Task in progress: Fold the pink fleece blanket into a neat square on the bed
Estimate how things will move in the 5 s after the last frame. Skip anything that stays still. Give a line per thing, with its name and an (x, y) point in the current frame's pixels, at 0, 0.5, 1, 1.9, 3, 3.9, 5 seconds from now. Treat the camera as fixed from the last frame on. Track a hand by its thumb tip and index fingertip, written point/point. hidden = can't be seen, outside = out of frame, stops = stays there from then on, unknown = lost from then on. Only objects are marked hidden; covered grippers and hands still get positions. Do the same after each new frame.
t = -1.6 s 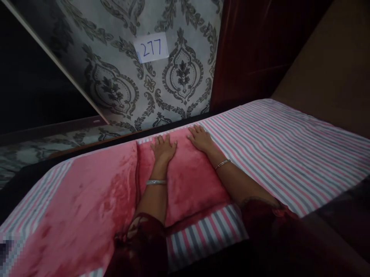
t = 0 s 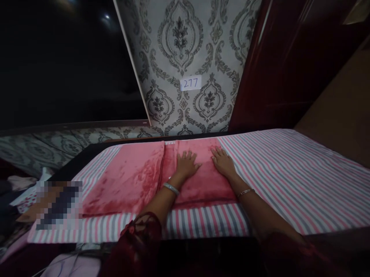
pink fleece blanket: (164, 174) (164, 174) (164, 174) hidden (183, 170) (195, 174) (200, 175)
left hand: (201, 163)/(196, 154) (210, 185)/(204, 170) (200, 194)/(191, 177) unknown
right hand: (213, 156)/(212, 150) (214, 170)/(211, 161) (213, 180)/(210, 169) (214, 184)/(211, 171) (158, 163)/(158, 164) (209, 149)/(207, 147) (233, 175)/(225, 162)

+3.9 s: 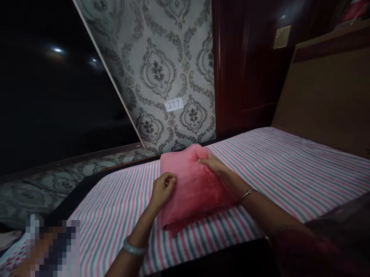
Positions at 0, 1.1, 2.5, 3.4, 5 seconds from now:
pink fleece blanket: (194, 186) (200, 186) (201, 184) (197, 163) (188, 186)
left hand: (175, 178)/(176, 180) (206, 147)/(203, 148) unknown
right hand: (200, 160)/(198, 158) (226, 180)/(218, 169) (229, 188)/(229, 182) (252, 116)/(248, 111) (237, 172)/(232, 174)

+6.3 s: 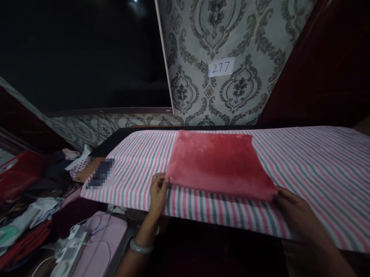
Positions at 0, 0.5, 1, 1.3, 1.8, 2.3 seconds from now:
left hand: (168, 178)/(168, 179) (170, 176)/(170, 177) (173, 174)/(171, 173) (170, 172)/(168, 173) (170, 173)/(169, 175) (174, 161)/(170, 168)
right hand: (269, 192)/(265, 190) (259, 187)/(258, 186) (271, 187)/(270, 186) (274, 185)/(273, 185) (272, 189)/(269, 190) (269, 171)/(259, 174)

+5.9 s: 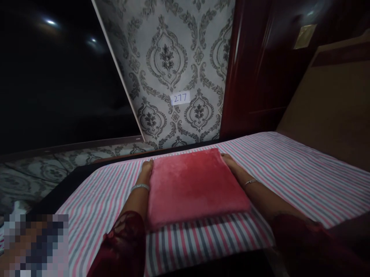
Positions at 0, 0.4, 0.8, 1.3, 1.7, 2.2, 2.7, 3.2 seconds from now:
right hand: (210, 156)/(213, 158) (234, 189)/(229, 187) (244, 212)/(237, 206) (243, 210)/(238, 206) (249, 201)/(249, 202) (244, 205)/(244, 204) (240, 195)/(237, 197) (238, 202)/(240, 204)

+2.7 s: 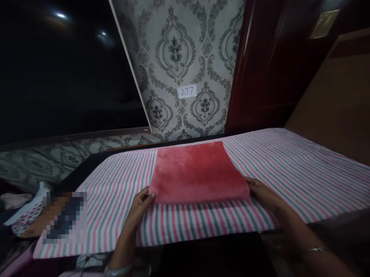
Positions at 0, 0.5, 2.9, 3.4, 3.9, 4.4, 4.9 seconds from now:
left hand: (156, 192)/(158, 188) (160, 192)/(162, 187) (155, 186)/(151, 184) (168, 167)/(164, 158) (187, 136)/(187, 135) (165, 141)/(164, 140) (158, 145)/(161, 143)
right hand: (239, 182)/(235, 185) (236, 188)/(238, 191) (245, 185)/(239, 184) (217, 163)/(212, 151) unknown

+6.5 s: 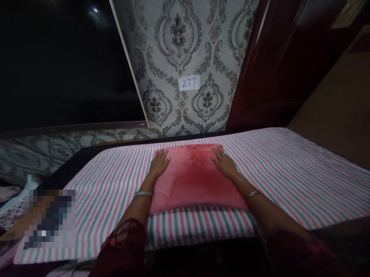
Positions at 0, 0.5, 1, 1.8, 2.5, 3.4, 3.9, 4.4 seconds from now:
left hand: (172, 158)/(169, 153) (194, 170)/(193, 161) (192, 187)/(189, 172) (186, 169)/(189, 161) (197, 162)/(198, 154) (181, 154)/(176, 147) (174, 149)/(170, 143) (177, 151)/(173, 149)
right hand: (212, 158)/(212, 150) (204, 167)/(202, 157) (203, 178)/(199, 167) (198, 183)/(192, 169) (202, 216)/(190, 200) (207, 169)/(209, 157) (203, 143)/(202, 136) (200, 148)/(202, 150)

